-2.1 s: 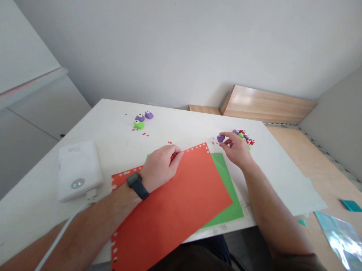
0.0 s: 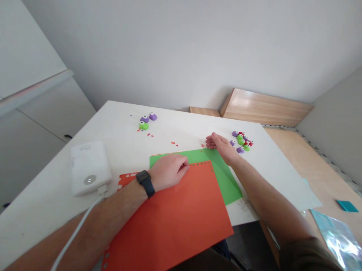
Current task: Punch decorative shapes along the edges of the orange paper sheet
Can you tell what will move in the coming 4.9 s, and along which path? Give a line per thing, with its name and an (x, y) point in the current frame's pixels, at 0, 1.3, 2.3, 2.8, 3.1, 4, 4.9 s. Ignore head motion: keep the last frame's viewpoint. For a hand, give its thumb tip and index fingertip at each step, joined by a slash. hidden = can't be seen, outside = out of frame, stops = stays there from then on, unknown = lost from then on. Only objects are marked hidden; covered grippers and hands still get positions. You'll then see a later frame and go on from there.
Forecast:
orange paper sheet: (173, 212) (170, 218) (169, 220) (169, 219) (169, 217) (170, 207) (180, 195)
green one-eyed craft punch: (144, 126) (144, 126) (144, 126) (144, 126) (142, 125) (211, 131) (213, 147)
left hand: (189, 166)/(186, 170) (189, 171)/(186, 176) (189, 172)/(186, 176) (189, 172)/(185, 175) (189, 172)/(184, 176) (186, 161)/(184, 166) (187, 154)/(183, 158)

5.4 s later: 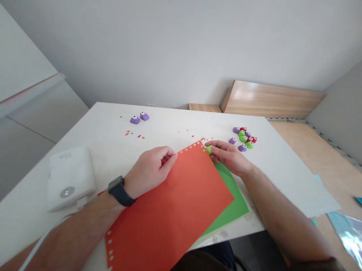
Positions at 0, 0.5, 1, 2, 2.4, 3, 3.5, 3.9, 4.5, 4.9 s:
right hand: (212, 148)/(207, 146) (212, 148)/(207, 146) (211, 151)/(206, 146) (209, 155)/(206, 149) (209, 154)/(206, 148) (209, 155)/(206, 149) (210, 157)/(207, 150) (210, 158)/(207, 150) (210, 155)/(208, 148) (208, 155)/(205, 148)

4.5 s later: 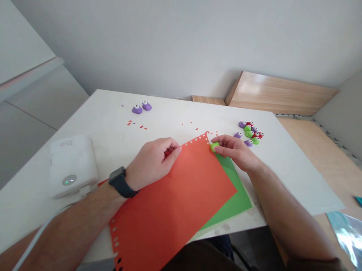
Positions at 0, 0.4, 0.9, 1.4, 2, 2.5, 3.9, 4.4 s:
right hand: (215, 149)/(212, 142) (214, 149)/(210, 142) (213, 150)/(210, 141) (213, 152)/(210, 143) (213, 154)/(209, 148) (212, 152)/(210, 150) stops

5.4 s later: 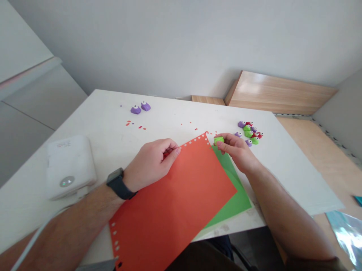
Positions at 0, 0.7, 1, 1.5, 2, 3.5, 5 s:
orange paper sheet: (171, 197) (171, 196) (171, 195) (171, 196) (171, 196) (170, 200) (160, 213)
green one-eyed craft punch: (218, 141) (216, 144) (215, 144) (215, 145) (224, 133) (247, 144) (250, 151)
left hand: (180, 151)/(177, 154) (179, 149)/(177, 153) (179, 149)/(177, 153) (179, 149)/(177, 152) (178, 150)/(176, 154) (179, 151)/(176, 156) (175, 156)/(173, 161)
right hand: (217, 143)/(215, 139) (216, 146)/(212, 145) (216, 147)/(212, 146) (216, 146)/(213, 145) (220, 139)/(223, 128) (247, 146)/(254, 145) (138, 109)/(146, 106)

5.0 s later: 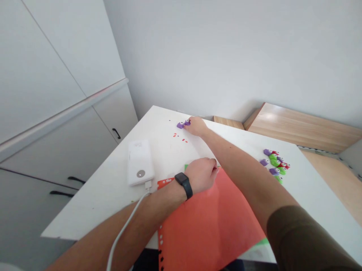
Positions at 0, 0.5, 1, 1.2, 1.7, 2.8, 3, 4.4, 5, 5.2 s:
orange paper sheet: (205, 217) (208, 213) (212, 208) (214, 205) (215, 204) (216, 202) stops
purple one-eyed craft punch: (188, 123) (208, 123) (259, 158) (256, 160) (260, 161) (259, 165) (259, 165) (259, 165) (256, 168) (256, 167)
left hand: (218, 169)/(214, 173) (218, 169)/(215, 172) (221, 166)/(217, 170) (222, 165)/(217, 169) (222, 165)/(217, 168) (223, 162)/(219, 164) stops
right hand: (184, 125)/(189, 123) (206, 126)/(205, 122) (257, 158)/(251, 154) (255, 158)/(248, 157) (256, 157)/(251, 156) (256, 165)/(248, 161) (254, 165)/(247, 162) (255, 165)/(247, 162) (251, 169)/(243, 164) (251, 169)/(243, 164)

